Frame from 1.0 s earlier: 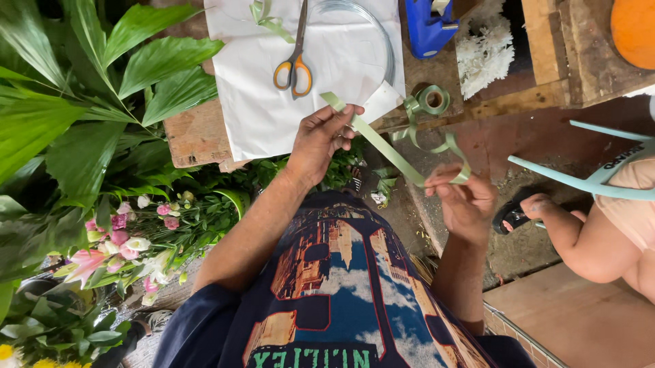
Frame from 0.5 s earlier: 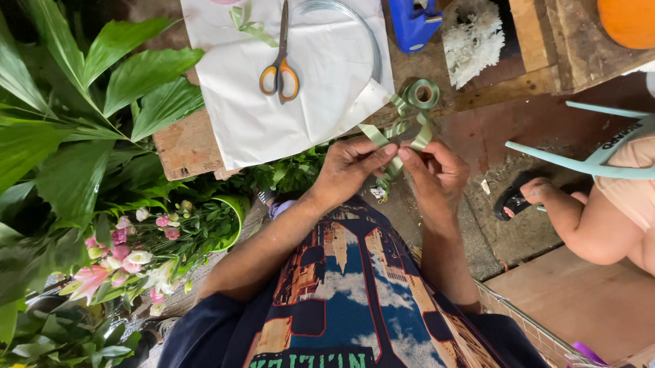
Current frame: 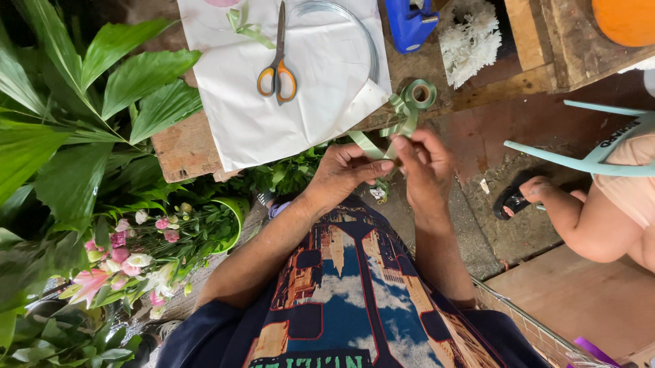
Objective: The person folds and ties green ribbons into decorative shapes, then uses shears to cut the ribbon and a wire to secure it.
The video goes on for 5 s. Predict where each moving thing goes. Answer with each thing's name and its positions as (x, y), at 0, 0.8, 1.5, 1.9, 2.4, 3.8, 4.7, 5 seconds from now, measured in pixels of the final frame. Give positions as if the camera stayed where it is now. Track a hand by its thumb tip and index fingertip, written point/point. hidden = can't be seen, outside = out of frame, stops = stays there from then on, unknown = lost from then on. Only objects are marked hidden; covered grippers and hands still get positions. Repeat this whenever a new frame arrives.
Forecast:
long light green satin ribbon: (389, 150) (385, 153) (394, 156) (396, 158) (395, 167) (387, 155) (385, 147) (386, 142)
left hand: (394, 165)/(391, 158) (387, 172)/(385, 159) (388, 178)/(388, 163) (391, 179)/(393, 162) (396, 191)/(400, 169) (385, 172)/(385, 152) (391, 162)/(386, 149) (385, 158)/(380, 147)
right hand: (396, 140)/(399, 137) (400, 137)/(392, 134) (409, 133)/(404, 129) (409, 130)/(408, 128) (405, 132)/(403, 132) (397, 151)/(401, 149) (393, 142)/(395, 140) (393, 142)/(398, 144)

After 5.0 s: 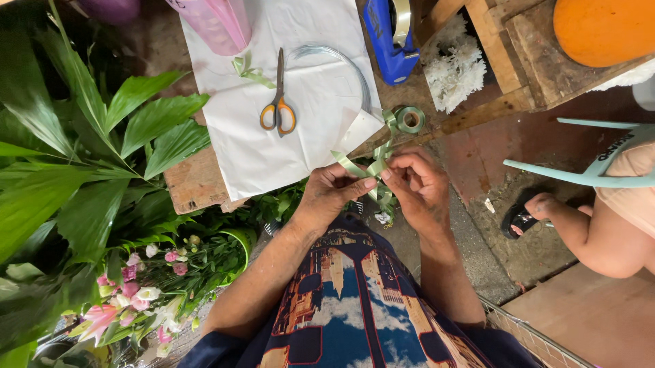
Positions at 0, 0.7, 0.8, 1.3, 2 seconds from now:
right hand: (380, 168)/(385, 169) (377, 171)/(382, 171) (374, 173)/(379, 170) (373, 176)/(377, 173) (377, 181)/(383, 180)

